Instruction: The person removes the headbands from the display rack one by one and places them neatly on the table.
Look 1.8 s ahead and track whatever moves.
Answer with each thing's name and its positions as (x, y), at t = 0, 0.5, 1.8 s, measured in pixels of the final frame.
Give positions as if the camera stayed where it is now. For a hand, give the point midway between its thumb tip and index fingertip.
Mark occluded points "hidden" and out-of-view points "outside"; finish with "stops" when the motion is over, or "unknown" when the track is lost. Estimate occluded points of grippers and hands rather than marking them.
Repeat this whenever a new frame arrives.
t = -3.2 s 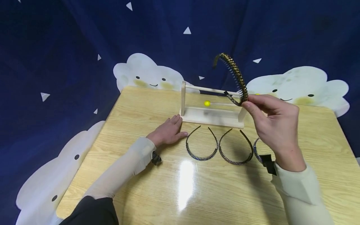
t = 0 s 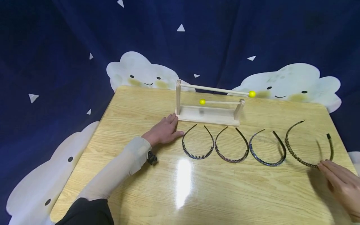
gold and black toothed headband: (301, 161) (306, 167) (306, 172)
right hand: (324, 166) (330, 173) (327, 173)

